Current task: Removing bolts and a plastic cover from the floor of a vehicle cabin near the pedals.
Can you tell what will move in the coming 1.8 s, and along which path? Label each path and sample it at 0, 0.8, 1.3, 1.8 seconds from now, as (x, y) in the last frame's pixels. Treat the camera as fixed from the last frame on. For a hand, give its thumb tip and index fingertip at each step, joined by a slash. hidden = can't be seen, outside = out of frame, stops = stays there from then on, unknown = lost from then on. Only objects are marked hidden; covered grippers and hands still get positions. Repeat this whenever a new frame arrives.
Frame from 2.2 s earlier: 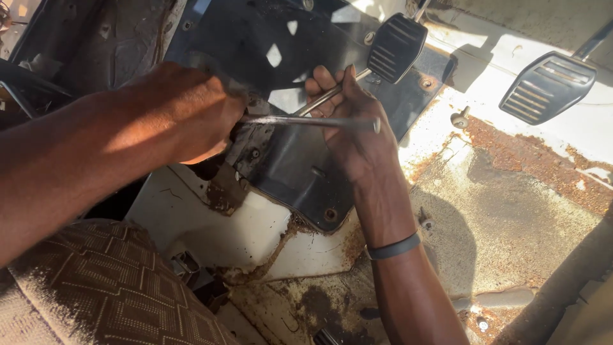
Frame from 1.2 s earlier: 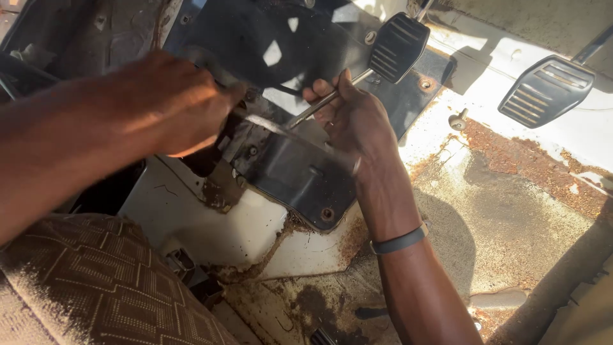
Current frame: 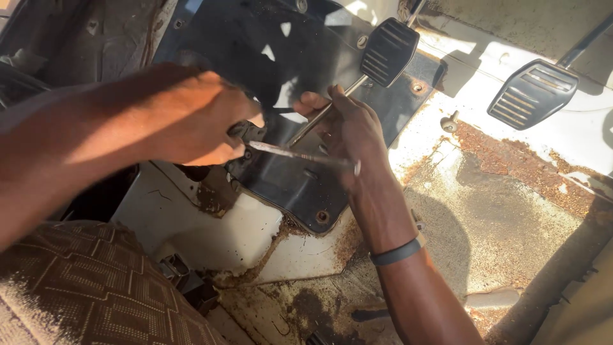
metal T-handle socket wrench: (306, 129) (252, 117) (245, 121) (230, 128)
left hand: (231, 138)/(243, 115) (240, 90)/(208, 120) (216, 84)/(204, 89) (197, 78)/(166, 97)
right hand: (339, 91)/(321, 92) (374, 77)/(381, 82) (381, 63)/(384, 55) (368, 113)/(370, 98)

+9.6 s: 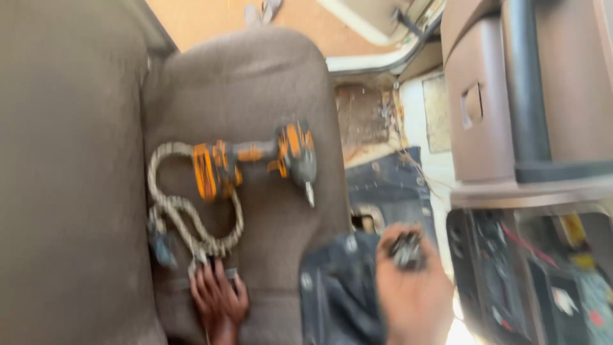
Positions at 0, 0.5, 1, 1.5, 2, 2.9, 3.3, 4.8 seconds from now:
handful of metal bolts: (406, 250) (389, 115) stops
right hand: (422, 235)/(413, 227) (425, 139)/(416, 135) (302, 205)/(322, 193) (325, 190)/(345, 177) (372, 107)/(376, 105) (379, 116)/(378, 99) (391, 121)/(404, 123) (413, 151)/(425, 140)

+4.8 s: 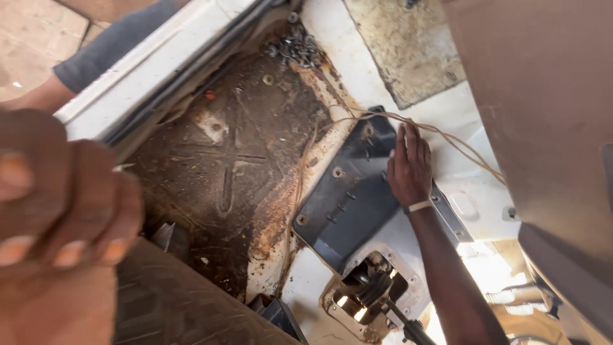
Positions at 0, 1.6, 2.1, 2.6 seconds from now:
black plastic floor cover panel: (383, 206) (371, 224) (380, 234) (353, 254)
left hand: outside/(7, 173) (53, 212)/(49, 225) (83, 147)/(70, 174) outside
right hand: (396, 151)/(409, 125) (420, 237)/(437, 213) (444, 265)/(450, 260) (471, 315)/(465, 292)

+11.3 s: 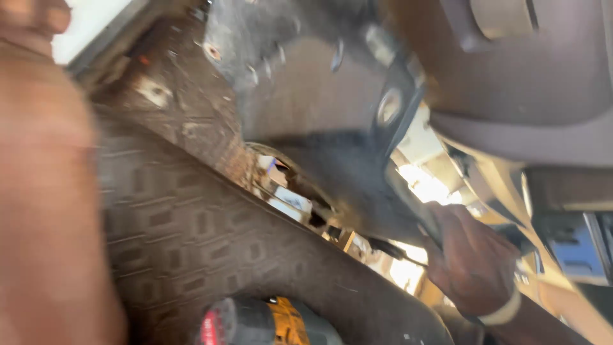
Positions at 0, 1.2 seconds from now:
black plastic floor cover panel: (321, 120) outside
right hand: (428, 243)/(430, 208) outside

